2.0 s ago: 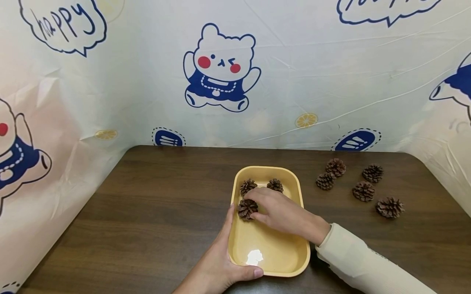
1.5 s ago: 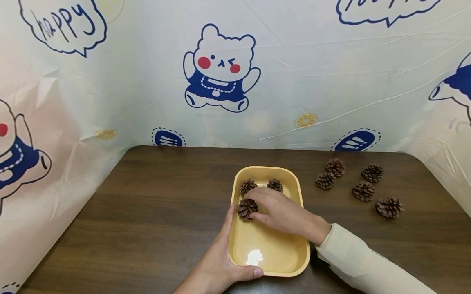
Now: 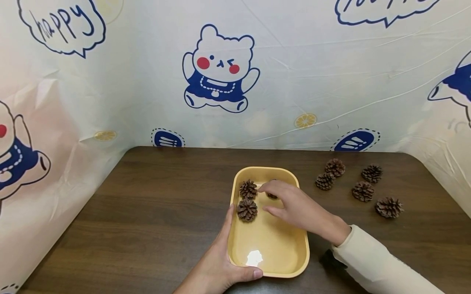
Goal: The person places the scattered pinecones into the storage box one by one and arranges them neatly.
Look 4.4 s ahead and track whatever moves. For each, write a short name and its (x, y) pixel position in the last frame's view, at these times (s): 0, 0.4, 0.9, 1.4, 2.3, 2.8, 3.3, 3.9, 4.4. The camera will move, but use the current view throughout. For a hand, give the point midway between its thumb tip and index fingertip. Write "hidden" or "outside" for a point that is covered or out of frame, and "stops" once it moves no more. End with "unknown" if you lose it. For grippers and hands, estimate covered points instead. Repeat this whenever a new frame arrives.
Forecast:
right hand: (254, 200) (268, 190) (288, 176) (304, 171) (314, 174) (316, 176) (318, 178) stops

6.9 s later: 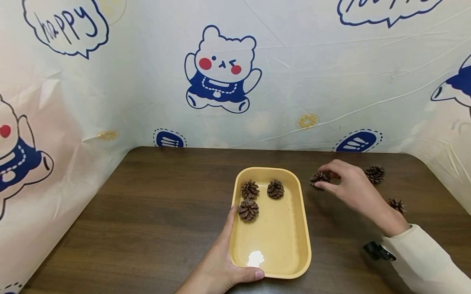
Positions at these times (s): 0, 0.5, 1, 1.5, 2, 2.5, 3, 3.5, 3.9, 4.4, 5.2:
brown pinecone: (319, 180) (314, 182) (304, 189) (292, 194) (284, 198) (280, 200) (278, 203) (277, 205) stops
right hand: (310, 180) (305, 181) (294, 187) (284, 193) (277, 195) (273, 197) (271, 201) (270, 202) stops

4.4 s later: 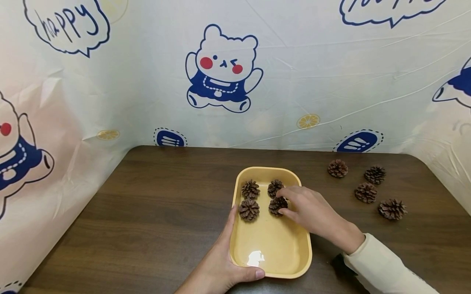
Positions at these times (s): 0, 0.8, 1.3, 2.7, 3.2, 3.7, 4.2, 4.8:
right hand: (271, 204) (271, 205) (271, 206) (271, 207) (271, 209) (273, 207) (276, 201) (287, 194)

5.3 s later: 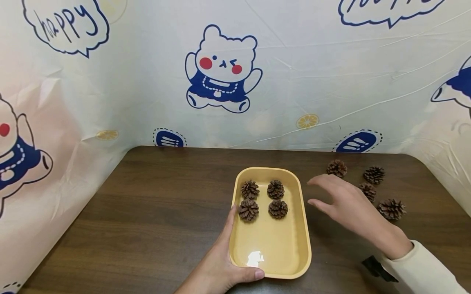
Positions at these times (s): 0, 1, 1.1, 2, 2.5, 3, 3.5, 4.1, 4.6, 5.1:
brown pinecone: (392, 209) (392, 209) (392, 209) (392, 209) (392, 209) (392, 209) (392, 209) (392, 207) (390, 205) (379, 200)
right hand: (302, 193) (343, 196) (347, 197) (375, 202) (385, 204) (387, 205) (389, 207) (388, 205) (383, 204) (372, 200)

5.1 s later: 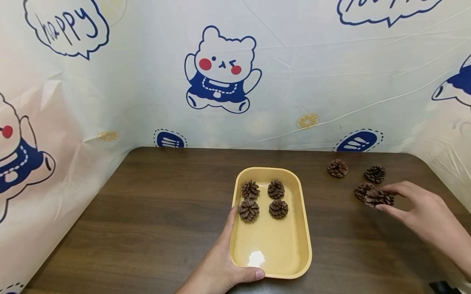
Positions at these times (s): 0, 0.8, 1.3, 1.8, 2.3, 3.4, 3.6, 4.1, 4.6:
brown pinecone: (379, 199) (349, 201) (324, 204) (306, 208) (286, 218) (258, 233) (255, 234) (249, 236) (248, 235)
right hand: (373, 200) (343, 202) (318, 204) (299, 209) (277, 221) (248, 235) (246, 235) (240, 236) (239, 235)

